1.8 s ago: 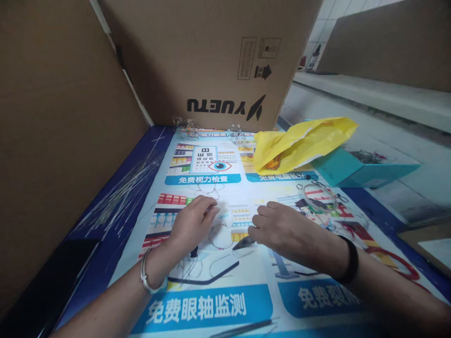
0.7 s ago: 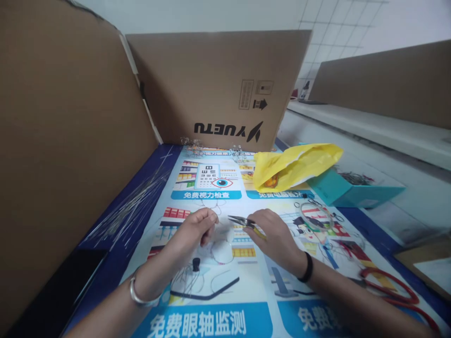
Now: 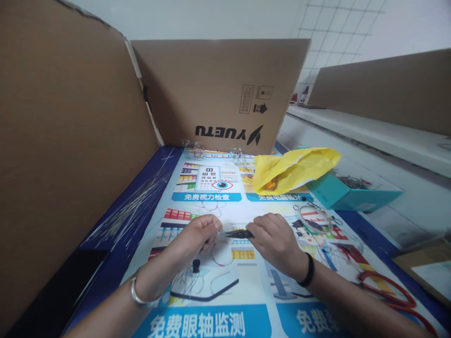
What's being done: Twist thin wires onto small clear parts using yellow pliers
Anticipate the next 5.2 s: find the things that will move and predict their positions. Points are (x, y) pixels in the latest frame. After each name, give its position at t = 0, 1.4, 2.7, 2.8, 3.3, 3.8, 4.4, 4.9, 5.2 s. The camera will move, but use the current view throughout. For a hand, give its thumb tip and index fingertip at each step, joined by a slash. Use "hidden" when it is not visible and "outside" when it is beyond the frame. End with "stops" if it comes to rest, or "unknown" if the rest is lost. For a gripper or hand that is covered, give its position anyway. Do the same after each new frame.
yellow-handled pliers: (247, 234) (247, 251) (243, 248) (243, 248) (242, 250) (248, 264) (249, 239) (249, 234) (249, 234)
thin wire loop with small clear part: (221, 244) (220, 254) (221, 251) (221, 251) (223, 252) (223, 250) (222, 249) (222, 243) (223, 245)
left hand: (224, 221)/(218, 232) (223, 237)/(224, 250) (225, 228)/(221, 242) (225, 228)/(221, 242) (225, 231)/(218, 244) (229, 257)/(229, 260) (223, 233)/(220, 235) (220, 226)/(217, 226) (224, 234)/(221, 238)
right hand: (251, 232)/(248, 230) (247, 257)/(246, 255) (249, 242)/(243, 241) (249, 242)/(243, 241) (247, 246)/(245, 248) (246, 273)/(250, 270) (245, 246)/(244, 240) (247, 237)/(249, 234) (247, 237)/(249, 234)

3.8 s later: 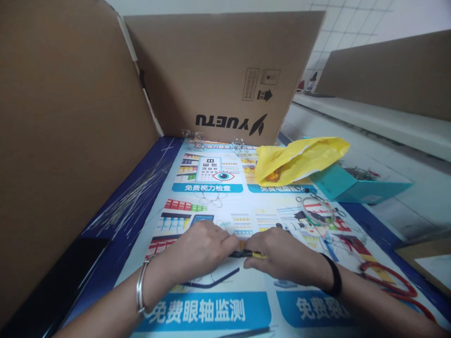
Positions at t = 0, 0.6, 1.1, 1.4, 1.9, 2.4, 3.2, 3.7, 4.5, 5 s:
yellow-handled pliers: (249, 253) (249, 229) (250, 224) (250, 225) (248, 225) (249, 225) (250, 223) (249, 223) (250, 221) (252, 219)
thin wire loop with small clear part: (223, 240) (223, 238) (222, 233) (223, 235) (222, 231) (222, 230) (223, 230) (222, 231) (223, 226) (226, 225)
left hand: (229, 247)/(229, 250) (224, 223)/(220, 225) (220, 216)/(217, 217) (225, 224)/(221, 228) (219, 216)/(215, 227) (219, 210)/(220, 223) (221, 211)/(223, 223) (218, 211)/(219, 223) (222, 212)/(220, 222) (226, 217)/(226, 224)
right hand: (246, 262)/(250, 259) (245, 236)/(245, 231) (247, 227)/(249, 225) (248, 227)/(250, 225) (248, 228)/(251, 226) (249, 227)/(250, 225) (249, 226)/(250, 223) stops

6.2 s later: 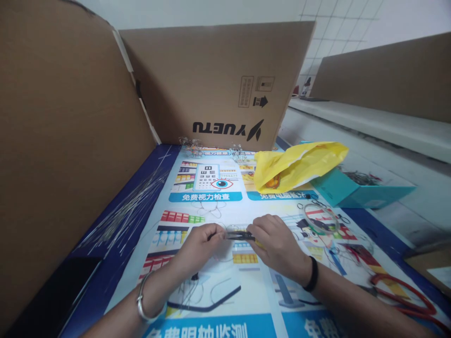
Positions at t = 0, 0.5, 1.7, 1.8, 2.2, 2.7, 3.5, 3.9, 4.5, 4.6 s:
yellow-handled pliers: (249, 237) (251, 234) (246, 242) (246, 241) (246, 241) (248, 242) (245, 247) (246, 249) (249, 242) (249, 243)
thin wire loop with small clear part: (224, 241) (225, 240) (224, 251) (224, 251) (225, 251) (224, 251) (224, 255) (225, 255) (225, 247) (225, 247)
left hand: (225, 235)/(226, 243) (224, 235)/(224, 244) (226, 241)/(220, 251) (226, 241)/(220, 251) (226, 241)/(221, 251) (225, 238)/(223, 249) (225, 250)/(222, 262) (225, 251)/(222, 262) (227, 240)/(226, 247) (227, 240)/(224, 248)
right hand: (250, 237)/(249, 235) (251, 236)/(250, 234) (254, 236)/(255, 241) (254, 237)/(255, 242) (254, 238)/(255, 243) (248, 246)/(250, 245) (252, 240)/(255, 247) (252, 242)/(256, 248) (249, 247)/(253, 247) (248, 248)/(253, 248)

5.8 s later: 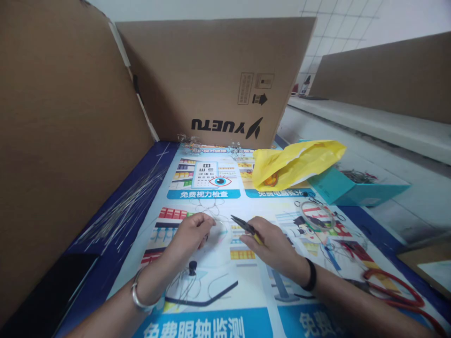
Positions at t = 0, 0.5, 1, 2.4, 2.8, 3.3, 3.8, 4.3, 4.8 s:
yellow-handled pliers: (252, 230) (245, 236) (251, 233) (242, 241) (247, 236) stops
thin wire loop with small clear part: (216, 231) (221, 243) (227, 240) (231, 256) (220, 244) stops
left hand: (214, 221)/(213, 227) (222, 230)/(221, 237) (226, 235)/(221, 244) (234, 243)/(228, 253) (219, 228)/(218, 234) (216, 224)/(217, 229) stops
right hand: (242, 237)/(248, 235) (230, 250)/(242, 241) (242, 238)/(240, 230) (238, 251)/(242, 251) (245, 245)/(244, 240) (248, 241)/(246, 240) (247, 240)/(244, 237) stops

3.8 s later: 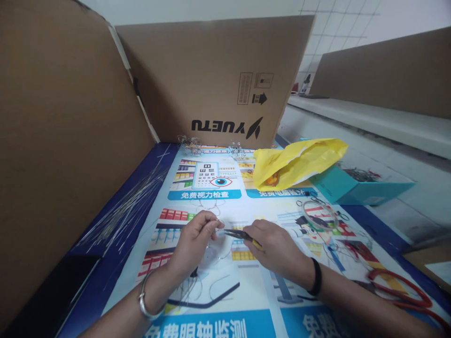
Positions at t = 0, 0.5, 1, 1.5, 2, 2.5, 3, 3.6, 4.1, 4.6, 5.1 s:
yellow-handled pliers: (247, 237) (246, 235) (246, 236) (246, 239) (246, 238) (246, 239) (246, 239) (246, 239) (248, 241) (248, 243) (248, 246)
thin wire loop with small clear part: (220, 239) (220, 239) (221, 242) (220, 243) (220, 243) (221, 244) (221, 244) (221, 244) (222, 247) (224, 247) (221, 254)
left hand: (217, 221)/(219, 225) (216, 221)/(221, 225) (218, 223)/(221, 228) (219, 224)/(222, 229) (218, 222)/(221, 227) (219, 225)/(223, 230) (219, 224)/(222, 229) (224, 233)/(222, 240) (224, 239)/(223, 246) (230, 239)/(227, 245) (227, 247)/(224, 250)
right hand: (249, 241)/(246, 238) (249, 239)/(247, 238) (249, 237)/(248, 238) (246, 244)/(246, 240) (246, 244)/(244, 240) (248, 242)/(249, 241) (247, 244)/(248, 242) (246, 244)/(249, 244) (245, 246)/(251, 249) (242, 248)/(252, 255) (247, 253)/(246, 251)

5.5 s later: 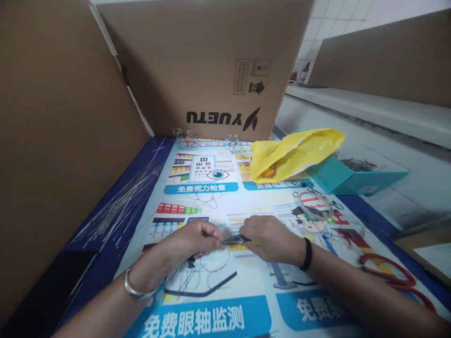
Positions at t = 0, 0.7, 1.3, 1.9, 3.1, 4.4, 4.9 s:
yellow-handled pliers: (243, 239) (246, 229) (244, 235) (246, 229) (247, 226) (248, 222) (242, 228)
thin wire loop with small clear part: (219, 251) (218, 241) (219, 247) (220, 236) (218, 230) (212, 229) (217, 242)
left hand: (224, 246)/(222, 247) (225, 234)/(220, 240) (222, 240)/(221, 244) (223, 230)/(221, 230) (216, 217)/(216, 231) (209, 214)/(212, 217) (217, 220)/(220, 227)
right hand: (245, 243)/(247, 241) (243, 236)/(247, 235) (247, 235)/(249, 237) (244, 235)/(249, 235) (242, 230)/(248, 236) (242, 227)/(241, 228) (242, 235)/(239, 237)

